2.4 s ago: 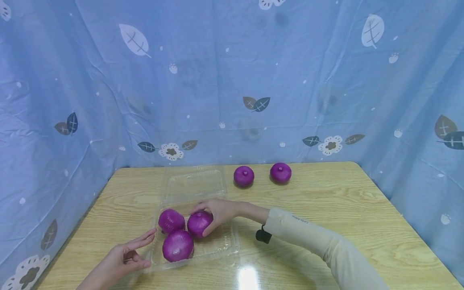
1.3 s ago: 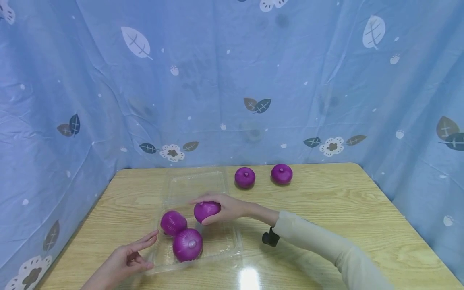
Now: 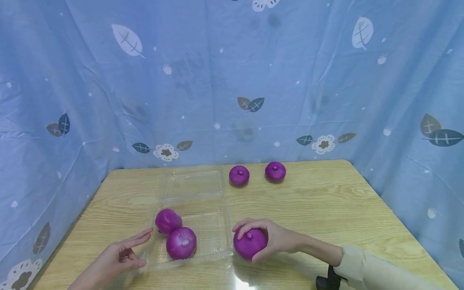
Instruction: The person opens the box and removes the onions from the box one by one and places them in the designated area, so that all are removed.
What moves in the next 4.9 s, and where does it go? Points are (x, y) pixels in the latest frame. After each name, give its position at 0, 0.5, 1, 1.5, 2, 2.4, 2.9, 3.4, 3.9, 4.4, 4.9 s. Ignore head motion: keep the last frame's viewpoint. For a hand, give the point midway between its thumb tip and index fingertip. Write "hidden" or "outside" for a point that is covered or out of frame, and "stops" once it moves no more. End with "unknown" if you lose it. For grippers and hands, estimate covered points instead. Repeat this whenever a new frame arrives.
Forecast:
purple onion: (250, 242) (253, 229) (251, 212) (250, 209) (248, 208) (247, 208) stops
right hand: (247, 252) (251, 238) (248, 220) (245, 216) (243, 212) (242, 210) (244, 208) (245, 207) (246, 206) (247, 205) (249, 203)

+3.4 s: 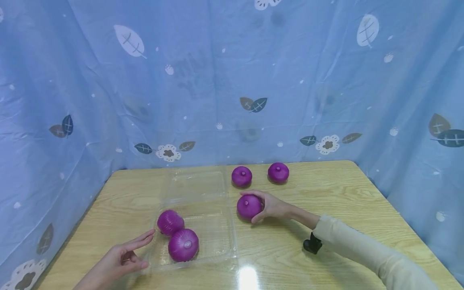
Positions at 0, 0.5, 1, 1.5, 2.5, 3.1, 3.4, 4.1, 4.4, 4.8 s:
right hand: (248, 209) (248, 207) (249, 206) (252, 205) (272, 205) (229, 237) (208, 237) (194, 233) (170, 228) (160, 227)

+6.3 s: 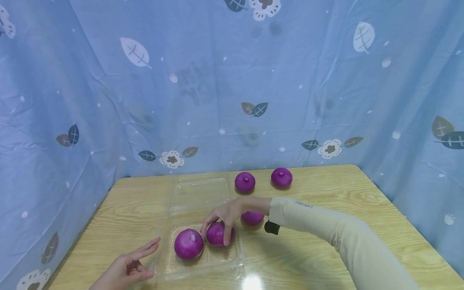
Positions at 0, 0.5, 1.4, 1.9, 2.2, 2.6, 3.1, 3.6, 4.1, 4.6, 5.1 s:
purple onion: (220, 234) (216, 229) (261, 230) (274, 235) (277, 231) (281, 231) (299, 223) (299, 208) (296, 208) stops
right hand: (215, 244) (207, 242) (251, 236) (266, 235) (268, 234) (277, 237) (297, 232) (296, 213) (293, 209) stops

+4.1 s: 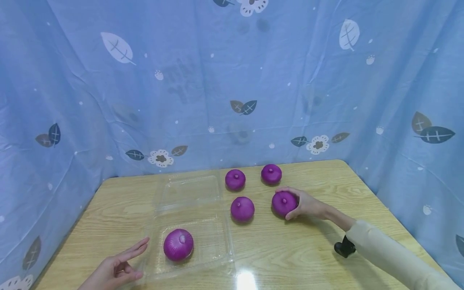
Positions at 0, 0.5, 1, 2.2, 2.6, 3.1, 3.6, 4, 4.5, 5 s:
right hand: (282, 205) (283, 205) (281, 206) (289, 195) (293, 183) (252, 194) (210, 217) (184, 227) (181, 244) (182, 252)

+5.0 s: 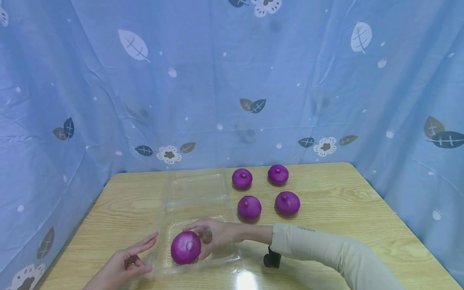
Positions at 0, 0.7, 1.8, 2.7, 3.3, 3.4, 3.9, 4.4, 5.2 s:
purple onion with a pale patch: (186, 247) (190, 249) (201, 231) (207, 234) (222, 225) (226, 226) (249, 222) (288, 213) (324, 201)
right hand: (190, 247) (189, 250) (196, 232) (197, 240) (211, 232) (216, 234) (240, 223) (280, 215) (319, 201)

